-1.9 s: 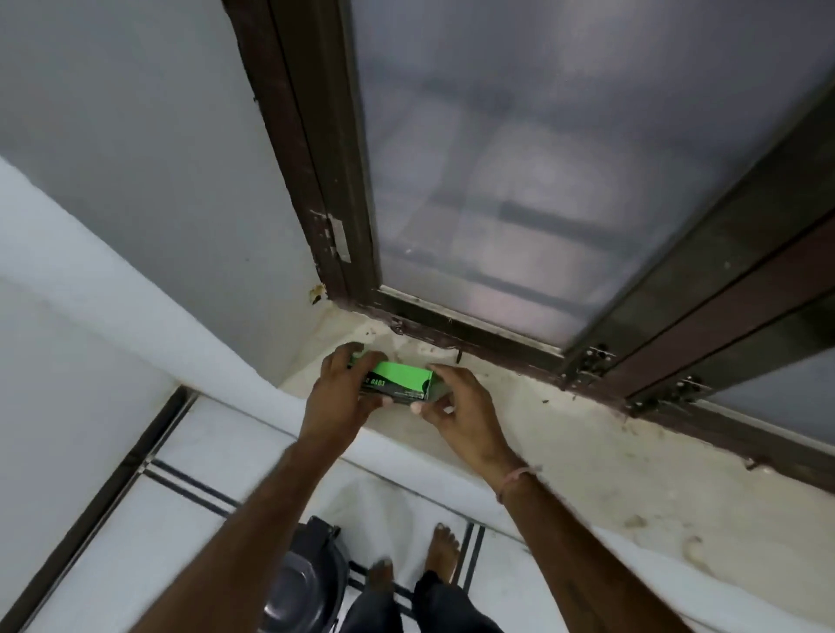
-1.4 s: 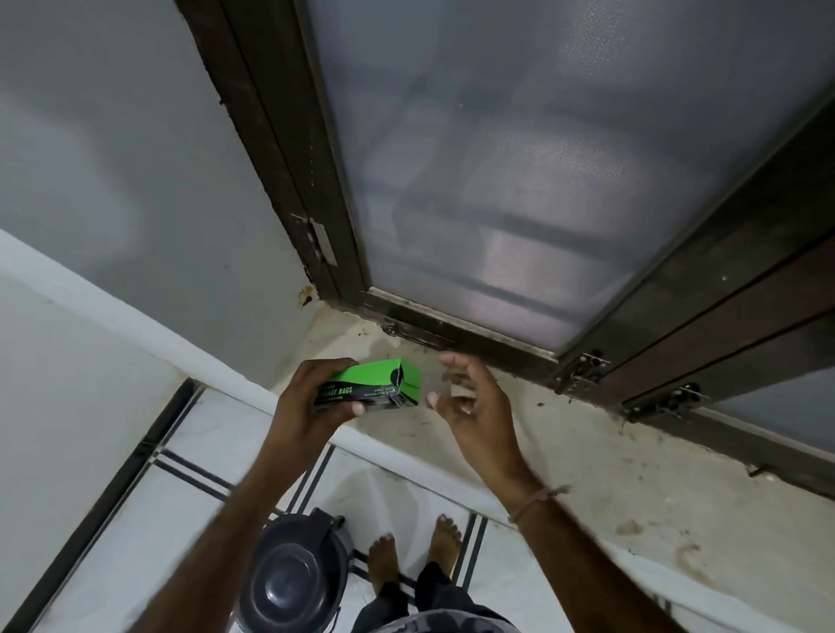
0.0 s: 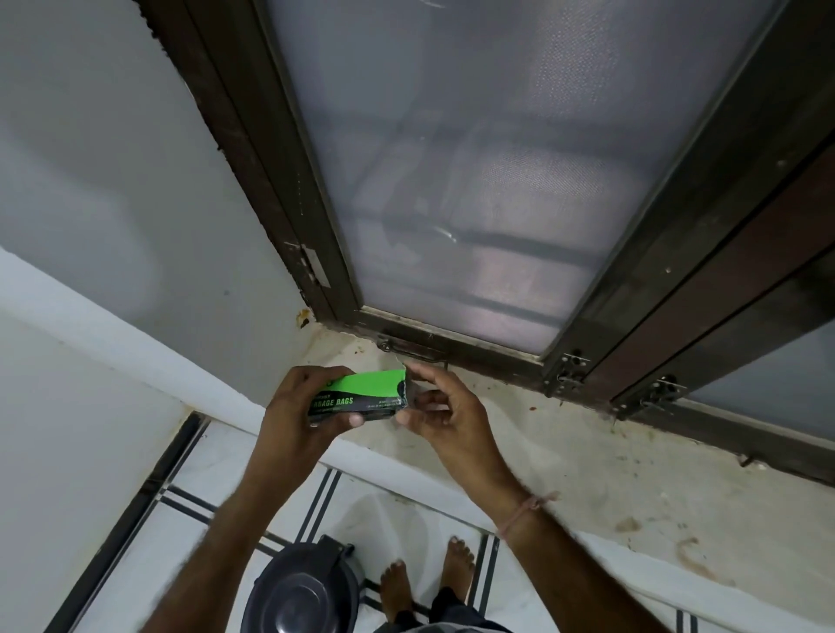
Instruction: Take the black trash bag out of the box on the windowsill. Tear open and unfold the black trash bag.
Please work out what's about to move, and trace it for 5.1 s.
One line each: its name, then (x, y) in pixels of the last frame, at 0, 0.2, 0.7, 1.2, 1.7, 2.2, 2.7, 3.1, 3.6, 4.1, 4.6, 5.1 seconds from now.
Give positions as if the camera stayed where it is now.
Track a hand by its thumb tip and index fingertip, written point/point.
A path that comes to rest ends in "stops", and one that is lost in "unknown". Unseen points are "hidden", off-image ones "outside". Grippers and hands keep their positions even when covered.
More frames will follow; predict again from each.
green and black garbage bag box: (356, 395) (377, 380) (364, 377) (368, 390) (360, 390) stops
roll of black trash bags: hidden hidden (431, 393) (466, 410) (422, 410) (393, 460) (334, 532) (291, 567) (287, 581) (277, 587) (278, 596) (270, 596)
black trash bag: hidden hidden hidden hidden hidden hidden (379, 529) (347, 577) (343, 564) (338, 570) (337, 593) (332, 594)
left hand: (358, 417)/(349, 375) (371, 399)/(374, 346) (360, 396)/(362, 347) (347, 409)/(359, 368) (411, 410)/(421, 396) (375, 420)/(411, 417) (312, 465)/(366, 467) (276, 506)/(332, 504) (254, 534)/(326, 517) (255, 528)/(322, 515) (252, 527)/(325, 519) (247, 527)/(321, 523)
right hand: (394, 415)/(407, 362) (400, 409)/(406, 364) (420, 397)/(422, 372) (471, 421)/(473, 394) (427, 413)/(429, 397) (434, 411)/(425, 426) (365, 468)/(373, 487) (332, 511)/(338, 538) (362, 509)/(354, 523) (353, 511)/(340, 522) (319, 529)/(326, 536) (309, 539)/(319, 560)

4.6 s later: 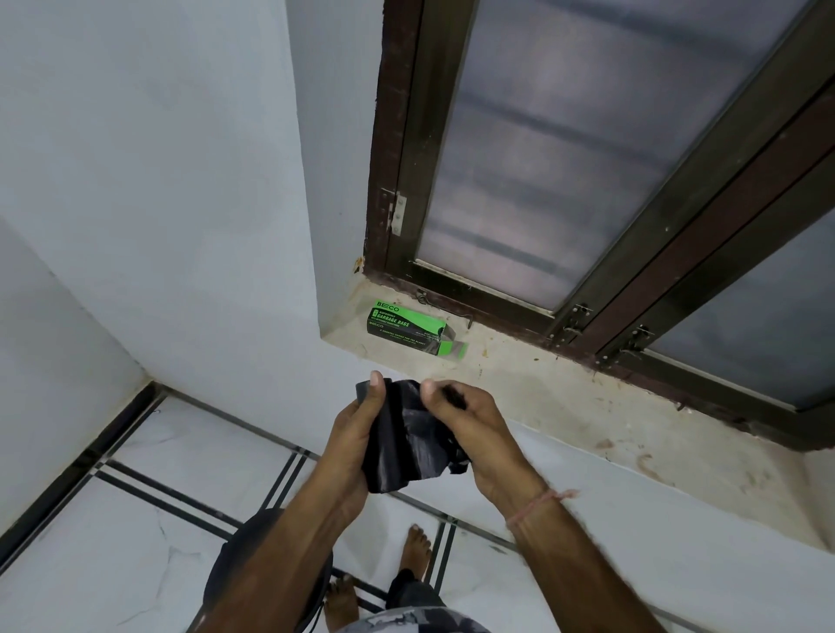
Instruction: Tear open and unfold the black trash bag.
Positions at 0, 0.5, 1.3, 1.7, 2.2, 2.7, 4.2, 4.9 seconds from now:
green and black garbage bag box: (407, 328) (407, 328) (407, 328) (407, 328) (407, 328) (407, 328) (415, 317) (430, 325)
roll of black trash bags: (381, 436) (375, 435) (379, 436) (385, 432) (359, 413) (389, 404) (489, 327) (482, 323)
black trash bag: (431, 433) (427, 433) (431, 441) (427, 435) (450, 430) (463, 429) (527, 376) (510, 365)
left hand: (379, 370)/(411, 390) (374, 370)/(407, 393) (379, 371)/(408, 391) (372, 369)/(413, 396) (335, 359)/(374, 388) (392, 354)/(390, 356) (422, 331)/(418, 300) (443, 338)/(435, 309)
right hand: (423, 383)/(415, 400) (413, 390)/(411, 414) (406, 408)/(415, 428) (417, 390)/(409, 401) (461, 381)/(454, 393) (453, 369)/(432, 383) (500, 325)/(497, 317) (490, 321)/(494, 313)

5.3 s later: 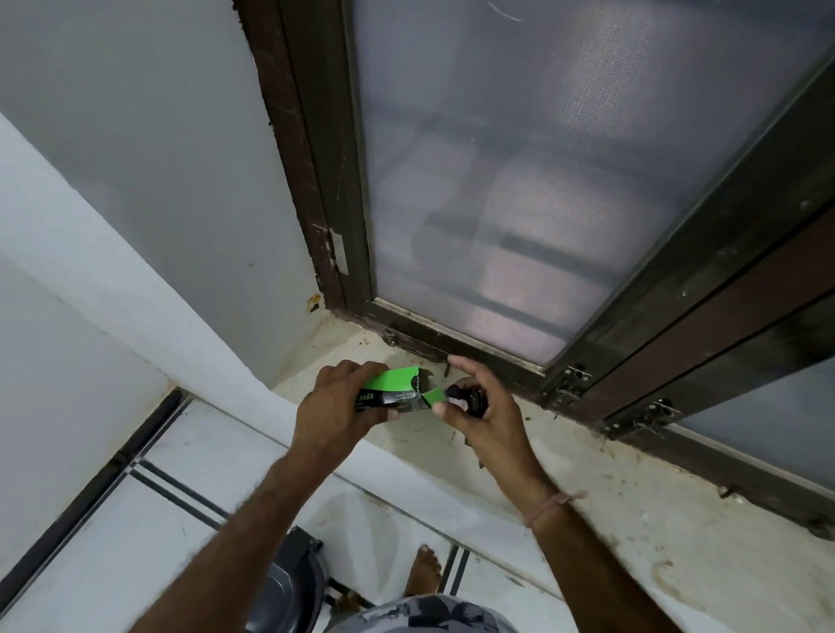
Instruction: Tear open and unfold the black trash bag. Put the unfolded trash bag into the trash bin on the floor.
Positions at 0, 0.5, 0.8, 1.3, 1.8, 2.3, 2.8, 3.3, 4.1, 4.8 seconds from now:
green and black garbage bag box: (384, 389) (385, 398) (387, 399) (385, 399) (377, 391) (365, 393) stops
black trash bag: (468, 405) (483, 445) (471, 432) (453, 426) (448, 438) (390, 480) (219, 562) outside outside outside
left hand: (396, 406)/(387, 367) (396, 417)/(387, 375) (397, 419)/(390, 376) (391, 416)/(386, 374) (380, 420)/(381, 358) (392, 438)/(397, 440) (174, 508)/(206, 518) outside outside outside
right hand: (435, 406)/(447, 364) (457, 387)/(453, 388) (438, 397)/(436, 378) (423, 406)/(424, 384) (420, 410)/(418, 394) (405, 407)/(365, 425) (237, 528)/(252, 541) outside outside outside

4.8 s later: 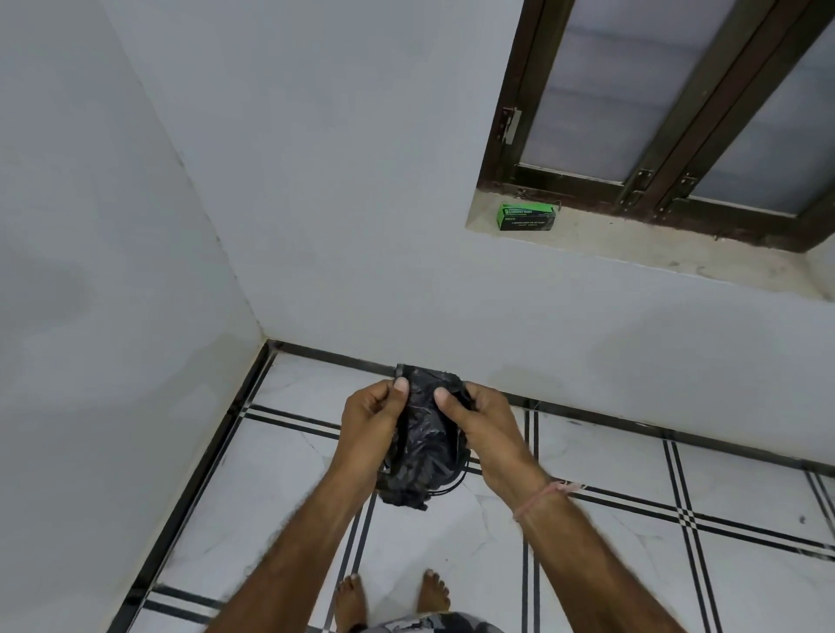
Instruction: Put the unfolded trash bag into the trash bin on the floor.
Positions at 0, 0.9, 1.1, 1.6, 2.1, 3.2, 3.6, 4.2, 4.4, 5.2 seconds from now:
black trash bag: (421, 435) (399, 422) (405, 418) (413, 438) (399, 424) (388, 422) (416, 421) (400, 429) (398, 432) (398, 404)
left hand: (407, 379)/(422, 394) (345, 370)/(372, 380) (337, 383)/(373, 398) (422, 405)/(423, 419) (411, 383)/(410, 402) (323, 360)/(361, 376) (334, 389)/(354, 407) (295, 398)/(296, 397) (289, 402)/(291, 399) (339, 371)/(371, 391)
right hand: (437, 389)/(428, 391) (470, 376)/(454, 378) (460, 385)/(441, 384) (444, 356)/(430, 375) (415, 380)/(411, 389) (434, 391)/(419, 408) (515, 373)/(493, 370) (497, 398)/(491, 423) (500, 401)/(480, 397) (429, 397)/(433, 401)

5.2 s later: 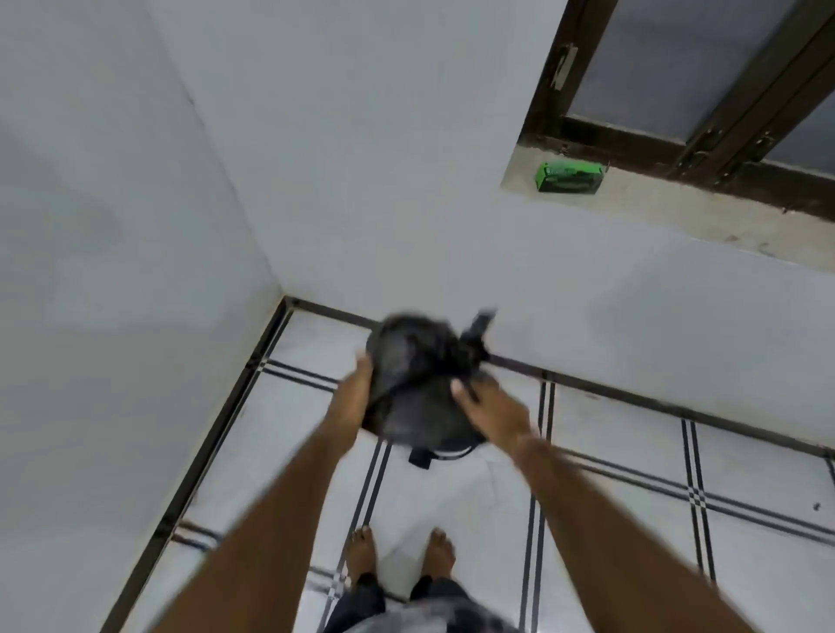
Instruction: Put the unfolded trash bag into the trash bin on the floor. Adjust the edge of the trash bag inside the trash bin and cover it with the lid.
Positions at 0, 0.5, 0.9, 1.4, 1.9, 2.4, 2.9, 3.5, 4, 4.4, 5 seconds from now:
black trash bag: (420, 381) (388, 341) (368, 331) (387, 314) (425, 379) (438, 396) (433, 400) (441, 399) stops
left hand: (360, 344)/(392, 366) (289, 300)/(324, 306) (266, 275)/(305, 283) (318, 278)/(340, 289) (385, 350)/(398, 361) (421, 374)/(425, 370) (412, 385)/(393, 379) (423, 356)/(416, 369) (421, 362)/(412, 375) (402, 388)/(405, 386) (394, 384)/(397, 396)
right hand: (453, 376)/(457, 379) (450, 291)/(437, 304) (427, 280)/(419, 291) (434, 273)/(422, 279) (459, 359)/(452, 365) (452, 378)/(450, 383) (463, 389)/(464, 389) (474, 376)/(475, 382) (490, 383)/(473, 396) (485, 408)/(477, 416) (478, 439)/(472, 443)

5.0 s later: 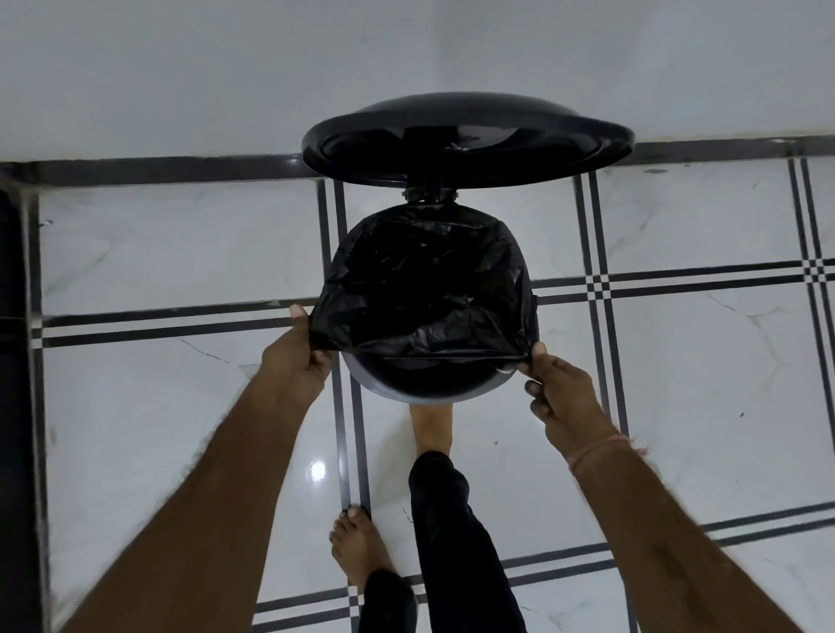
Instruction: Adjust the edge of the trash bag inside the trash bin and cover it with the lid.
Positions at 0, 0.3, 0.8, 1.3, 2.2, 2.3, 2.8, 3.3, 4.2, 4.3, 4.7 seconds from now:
black trash bag: (425, 287) (431, 292) (424, 305) (429, 311) (431, 300) stops
left hand: (303, 298)/(324, 319) (329, 324)/(339, 328) (333, 348)/(351, 360) (341, 358)/(356, 365) (341, 330)/(355, 336) (340, 331)/(354, 335) (337, 334)/(356, 336) (353, 372)/(372, 371) (333, 316)/(345, 328) (337, 314)/(346, 329) (329, 285)/(325, 292)
right hand: (536, 346)/(525, 358) (536, 340)/(523, 352) (487, 380)/(454, 387) (505, 391)/(452, 399) (521, 373)/(513, 370) (527, 364)/(524, 365) (531, 323)/(512, 325) (507, 368)/(482, 376) (531, 312)/(513, 323) (531, 312)/(514, 325) (527, 258)/(516, 276)

